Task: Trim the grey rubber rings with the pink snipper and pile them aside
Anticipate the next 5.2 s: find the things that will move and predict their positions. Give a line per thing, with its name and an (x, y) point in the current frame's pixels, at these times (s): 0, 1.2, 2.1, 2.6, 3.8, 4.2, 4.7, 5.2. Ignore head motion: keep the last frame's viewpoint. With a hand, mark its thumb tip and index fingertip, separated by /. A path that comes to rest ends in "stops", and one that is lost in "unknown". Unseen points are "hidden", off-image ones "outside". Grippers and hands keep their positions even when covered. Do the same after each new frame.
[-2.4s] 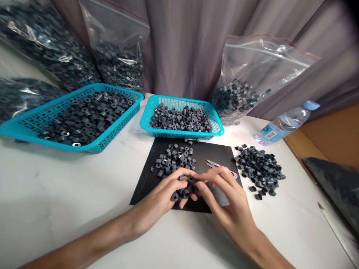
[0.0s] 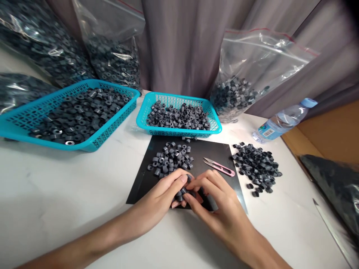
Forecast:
handful of grey rubber rings: (181, 192) (177, 192) (184, 187) (180, 187) (181, 184) (181, 183) (183, 189) (180, 196)
left hand: (191, 176)/(198, 183) (187, 173)/(191, 193) (194, 184)/(190, 202) (195, 186)/(186, 201) (195, 182)/(184, 197) (194, 182)/(186, 197) (192, 180)/(187, 200) (192, 182)/(182, 199)
right hand: (190, 195)/(188, 193) (196, 205)/(189, 204) (201, 191)/(194, 184) (204, 187)/(201, 186) (216, 179)/(215, 189) (208, 189)/(202, 192) (207, 187)/(201, 177) (216, 167)/(214, 167)

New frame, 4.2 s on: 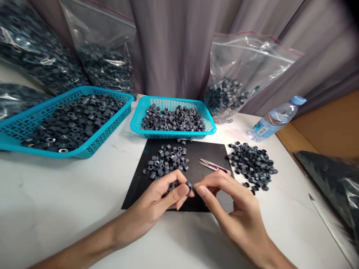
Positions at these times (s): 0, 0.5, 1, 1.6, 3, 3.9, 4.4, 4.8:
pink snipper: (215, 167) (215, 167) (211, 165) (210, 190) (202, 193) (199, 193) (205, 189) (211, 183)
handful of grey rubber rings: (176, 187) (177, 192) (175, 200) (173, 196) (175, 201) stops
left hand: (188, 185)/(181, 200) (186, 183)/(182, 203) (187, 185)/(177, 202) (184, 180)/(177, 196) (187, 186)/(189, 201) (187, 187)/(185, 202) (186, 185)/(183, 201) (186, 186)/(186, 200)
right hand: (202, 191)/(196, 195) (201, 189)/(195, 180) (213, 168)/(211, 168) (208, 195)/(195, 181) (207, 197)/(194, 182) (206, 198)/(192, 182) (208, 192)/(195, 180) (212, 188)/(199, 175)

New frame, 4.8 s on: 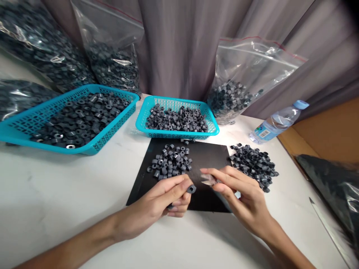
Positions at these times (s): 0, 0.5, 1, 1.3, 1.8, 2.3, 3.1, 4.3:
pink snipper: (215, 182) (213, 188) (222, 162) (220, 164) (218, 167) (214, 166) (220, 162) (217, 163)
handful of grey rubber rings: (179, 197) (177, 197) (173, 189) (170, 160) hidden hidden hidden hidden
left hand: (191, 183)/(190, 197) (189, 177)/(185, 193) (181, 172)/(181, 193) (186, 143)/(187, 156) (259, 41)/(251, 40) unknown
right hand: (215, 186)/(203, 173) (194, 192)/(194, 190) (205, 166)/(195, 164) (202, 164)/(200, 164) (197, 166)/(198, 166) (194, 168)/(195, 165) (204, 164)/(201, 163) (206, 166)/(203, 162)

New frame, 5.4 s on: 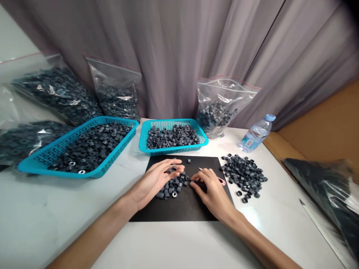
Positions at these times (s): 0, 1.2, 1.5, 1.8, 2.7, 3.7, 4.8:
handful of grey rubber rings: (171, 171) (188, 182) (189, 186) (189, 188) (186, 182) (185, 187) (188, 179)
left hand: (174, 161)/(182, 162) (189, 187)/(199, 169) (195, 195)/(204, 170) (198, 196)/(208, 172) (197, 182)/(197, 175) (200, 189)/(198, 179) (196, 178)/(198, 174)
right hand: (193, 182)/(192, 182) (200, 182)/(196, 177) (202, 180)/(199, 180) (203, 179)/(203, 184) (205, 175)/(203, 179) (210, 171)/(209, 169) (205, 176)/(202, 171)

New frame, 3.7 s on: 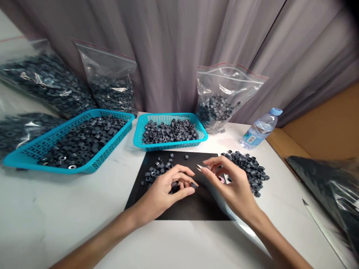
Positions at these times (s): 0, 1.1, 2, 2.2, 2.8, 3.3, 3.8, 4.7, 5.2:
handful of grey rubber rings: (179, 186) (182, 178) (181, 184) (178, 183) (177, 180) (177, 185) (179, 189) (161, 173) hidden
grey rubber ring: (187, 157) (187, 157) (187, 157) (186, 156) (198, 180) (199, 183) (201, 186) hidden hidden
left hand: (195, 189)/(194, 178) (190, 177)/(194, 173) (188, 174)/(193, 178) (185, 172)/(190, 172) (190, 181)/(191, 175) (195, 189)/(192, 183) (196, 193)/(196, 186) (168, 157)/(168, 168) (158, 160)/(159, 161)
right hand: (206, 170)/(205, 167) (201, 176)/(198, 169) (199, 166)/(191, 157) (189, 161)/(185, 154) (200, 182)/(203, 182) (204, 189)/(202, 183) (204, 193)/(202, 184) (196, 175)/(189, 166) (174, 159)/(166, 161)

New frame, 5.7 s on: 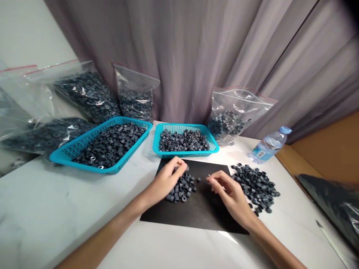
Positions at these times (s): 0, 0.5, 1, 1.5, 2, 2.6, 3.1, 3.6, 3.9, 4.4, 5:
handful of grey rubber rings: hidden hidden (195, 188) (197, 189) (199, 188) hidden hidden (182, 173) (185, 183) (194, 193) (194, 194)
left hand: (186, 164)/(186, 171) (202, 180)/(205, 188) (208, 187)/(210, 186) (210, 188)/(213, 187) (200, 177)/(209, 183) (205, 184)/(215, 184) (208, 183)/(214, 187) (187, 164)/(193, 166) (195, 172)/(196, 178) (203, 179)/(209, 185) (203, 183)/(210, 186)
right hand: (212, 180)/(208, 182) (207, 191)/(205, 191) (214, 190)/(214, 183) (218, 188)/(220, 180) (217, 194)/(216, 187) (214, 192)/(209, 183) (214, 192)/(207, 183) (205, 185)/(197, 175) (207, 182)/(204, 181) (210, 195)/(210, 181) (216, 195)/(213, 179)

